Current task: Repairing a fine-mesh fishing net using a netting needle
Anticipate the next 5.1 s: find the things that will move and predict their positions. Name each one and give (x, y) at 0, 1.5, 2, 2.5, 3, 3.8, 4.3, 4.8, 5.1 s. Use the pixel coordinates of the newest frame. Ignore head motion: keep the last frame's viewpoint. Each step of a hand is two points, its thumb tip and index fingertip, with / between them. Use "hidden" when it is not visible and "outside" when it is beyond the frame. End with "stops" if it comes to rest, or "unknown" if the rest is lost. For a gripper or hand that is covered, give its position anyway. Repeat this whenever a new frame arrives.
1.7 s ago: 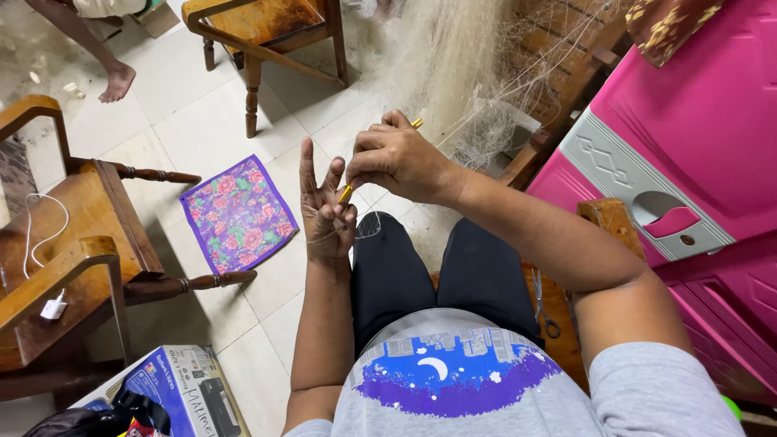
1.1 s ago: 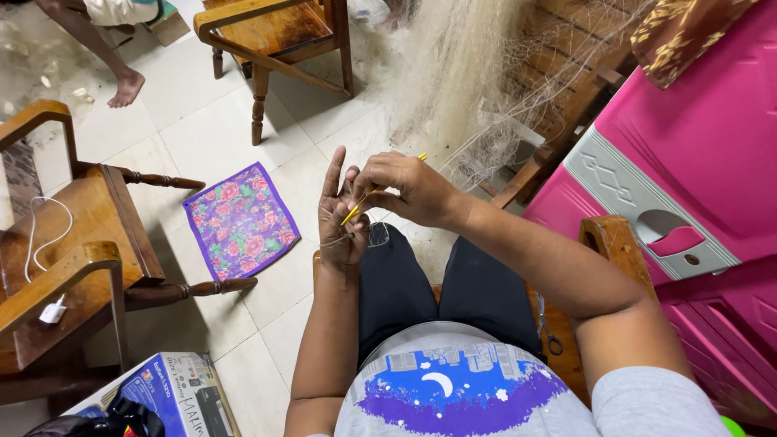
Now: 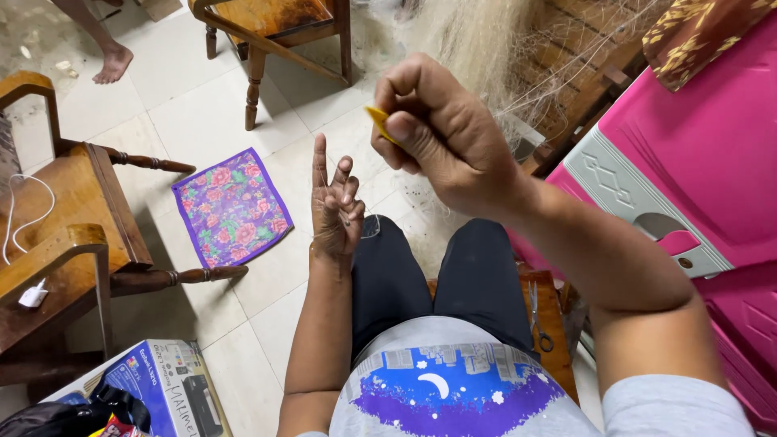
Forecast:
yellow netting needle: (384, 123) (444, 146) (452, 181) (442, 248) (421, 250) (412, 212) (483, 184) (444, 191) (407, 190)
fine-mesh fishing net: (467, 55) (463, 74) (466, 85) (473, 101) (466, 96) (467, 72) (480, 74) (485, 70) (486, 65)
left hand: (327, 199)/(319, 138) (316, 214)/(347, 204) (329, 239)/(312, 145) (325, 251)/(308, 152) (327, 260)/(319, 150) (369, 275)/(326, 141) (377, 300)/(303, 165) (360, 291)/(288, 163) (374, 292)/(295, 166)
right hand: (390, 123)/(383, 118) (395, 156)/(390, 152) (403, 194)/(402, 190) (396, 255)/(394, 252) (410, 236)/(386, 215) (407, 192)/(416, 167) (465, 185)/(470, 176) (420, 184)/(402, 173) (391, 185)/(389, 178)

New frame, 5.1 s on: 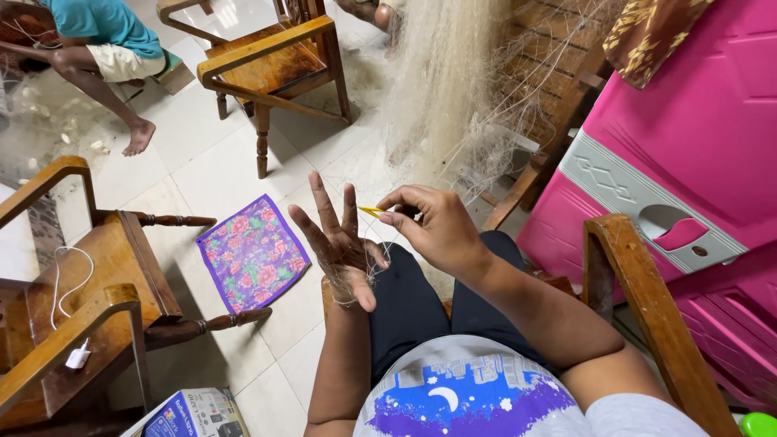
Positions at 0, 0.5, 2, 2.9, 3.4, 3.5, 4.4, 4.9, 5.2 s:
yellow netting needle: (395, 216) (391, 210) (432, 276) (409, 219) (390, 272) (388, 267) (388, 291) (391, 297) (393, 301)
fine-mesh fishing net: (447, 95) (444, 92) (438, 100) (434, 96) (433, 102) (436, 98) (437, 108) (441, 98) (442, 95)
left hand: (374, 317)/(287, 208) (371, 312)/(285, 203) (353, 305)/(307, 204) (336, 306)/(337, 246) (340, 297)/(334, 240) (342, 289)/(331, 238) (354, 231)/(327, 235) (348, 255)/(321, 244) (335, 265)/(322, 246)
right hand: (379, 213)/(376, 207) (372, 207)/(369, 201) (403, 291)/(369, 280) (381, 225)/(365, 202) (346, 281)/(332, 274) (342, 274)/(332, 268) (349, 293)/(334, 284) (353, 294)/(340, 291) (351, 299)/(344, 295)

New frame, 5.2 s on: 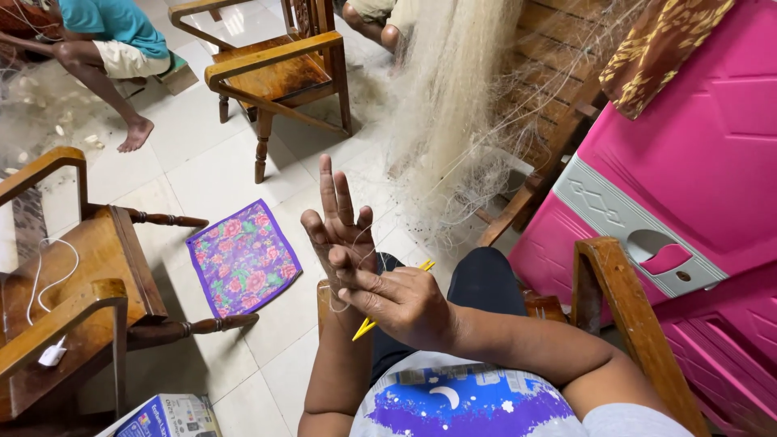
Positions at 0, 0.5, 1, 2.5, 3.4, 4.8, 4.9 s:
yellow netting needle: (393, 301) (403, 309) (468, 232) (405, 188) (364, 352) (370, 241) (370, 240)
fine-mesh fishing net: (452, 107) (445, 105) (437, 108) (437, 108) (427, 123) (418, 129) (419, 123)
left hand: (339, 262)/(327, 244) (333, 270)/(321, 246) (321, 277)/(312, 250) (307, 231)/(282, 199) (321, 255)/(268, 218) (308, 251)/(286, 206) (310, 247)/(288, 203)
right hand: (353, 296)/(346, 293) (365, 304)/(347, 298) (430, 226)/(409, 202) (364, 199)/(360, 199) (342, 371)/(294, 345) (358, 246)/(358, 240) (359, 243)/(359, 237)

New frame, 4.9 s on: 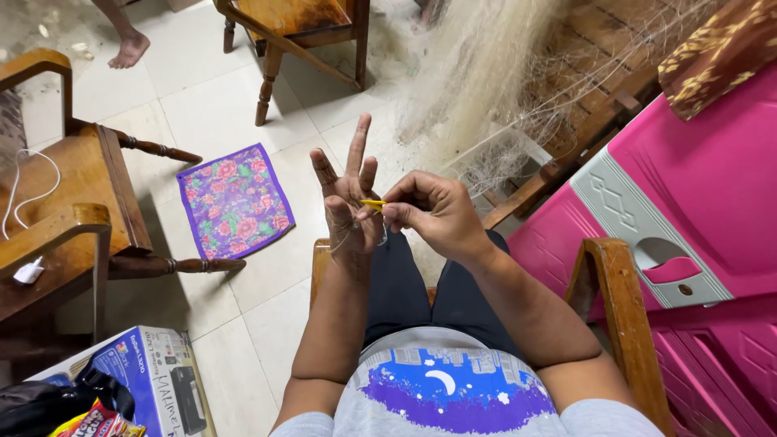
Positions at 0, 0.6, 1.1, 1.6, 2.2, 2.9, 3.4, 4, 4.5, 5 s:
yellow netting needle: (395, 206) (395, 232) (473, 228) (447, 251) (490, 248) (523, 228) (436, 319) (519, 249) (511, 245) (503, 251)
fine-mesh fishing net: (478, 83) (478, 66) (477, 79) (473, 84) (480, 82) (487, 84) (492, 82) (486, 75) (483, 79) (477, 84)
left hand: (331, 204)/(313, 152) (334, 189)/(312, 145) (356, 193)/(303, 149) (331, 201)/(301, 149) (328, 223)/(309, 165) (307, 212)/(300, 160) (323, 204)/(303, 160) (341, 204)/(300, 165) (347, 196)/(332, 192) (361, 185)/(336, 198)
right hand: (383, 208)/(383, 202) (365, 234)/(364, 221) (482, 205)/(473, 196) (407, 258)/(395, 257) (450, 229)/(437, 228) (496, 199)/(483, 196) (394, 309)/(389, 303) (494, 224)/(477, 223) (485, 218)/(470, 218) (475, 227)/(460, 228)

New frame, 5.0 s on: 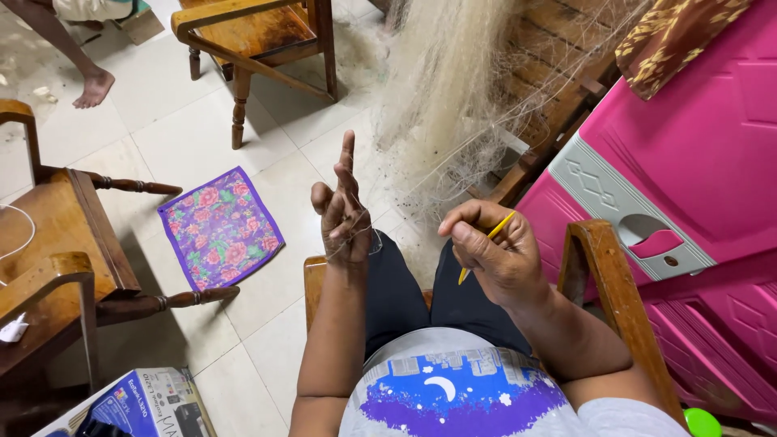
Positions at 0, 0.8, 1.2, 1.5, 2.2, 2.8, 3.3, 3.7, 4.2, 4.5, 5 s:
yellow netting needle: (486, 248) (469, 249) (464, 250) (468, 247) (467, 250) (446, 280) (333, 292) (344, 276) (354, 309) (377, 335) (378, 337)
fine-mesh fishing net: (439, 87) (443, 87) (443, 80) (443, 82) (442, 86) (444, 84) (454, 70) (440, 81) (435, 81) (438, 82) (431, 82)
left hand: (339, 199)/(317, 215) (303, 202)/(337, 213) (305, 199)/(332, 172) (304, 200)/(341, 183) (298, 202)/(308, 169) (301, 204)/(309, 167) (318, 211)/(306, 172) (297, 196)/(281, 168) (300, 202)/(284, 173) (306, 215)/(300, 177) (291, 211)/(293, 177)
right hand: (456, 227)/(441, 230) (435, 231)/(424, 233) (431, 231)/(420, 235) (435, 228)/(424, 230) (434, 231)/(421, 231) (416, 267)/(397, 259) (301, 319)/(281, 225) (341, 256)/(305, 245) (348, 304)/(323, 300) (357, 340)/(303, 341) (355, 344)/(307, 342)

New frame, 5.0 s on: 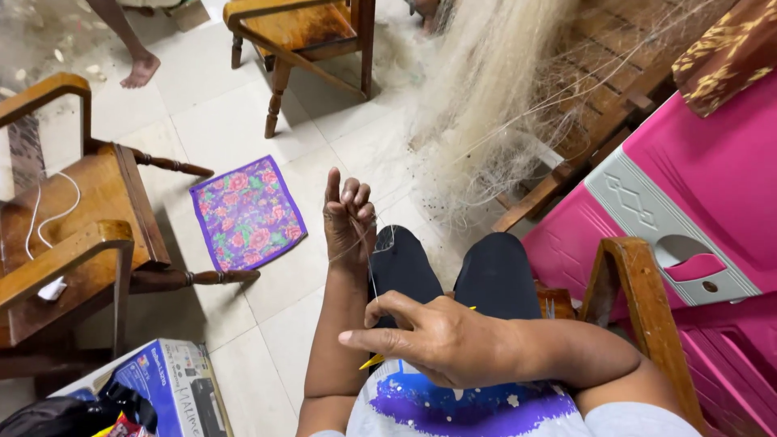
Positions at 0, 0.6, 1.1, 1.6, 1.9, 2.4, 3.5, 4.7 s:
yellow netting needle: (416, 337) (409, 335) (399, 344) (390, 338) (348, 331) (426, 238) (379, 325) (399, 216)
fine-mesh fishing net: (483, 87) (486, 99) (488, 97) (493, 98) (499, 96) (493, 82) (495, 83) (482, 87)
left hand: (331, 205)/(335, 171) (349, 185)/(359, 174) (348, 198)/(360, 180) (356, 211)/(353, 176) (374, 221)/(355, 183) (326, 207)/(333, 172) (349, 210)/(334, 177) (361, 204)/(370, 179)
right hand: (391, 342)/(348, 335) (395, 340)/(343, 330) (381, 351)/(330, 344) (367, 349)/(323, 339) (329, 330)/(280, 339) (422, 221)/(410, 220) (368, 306)/(346, 315) (392, 207)/(400, 209)

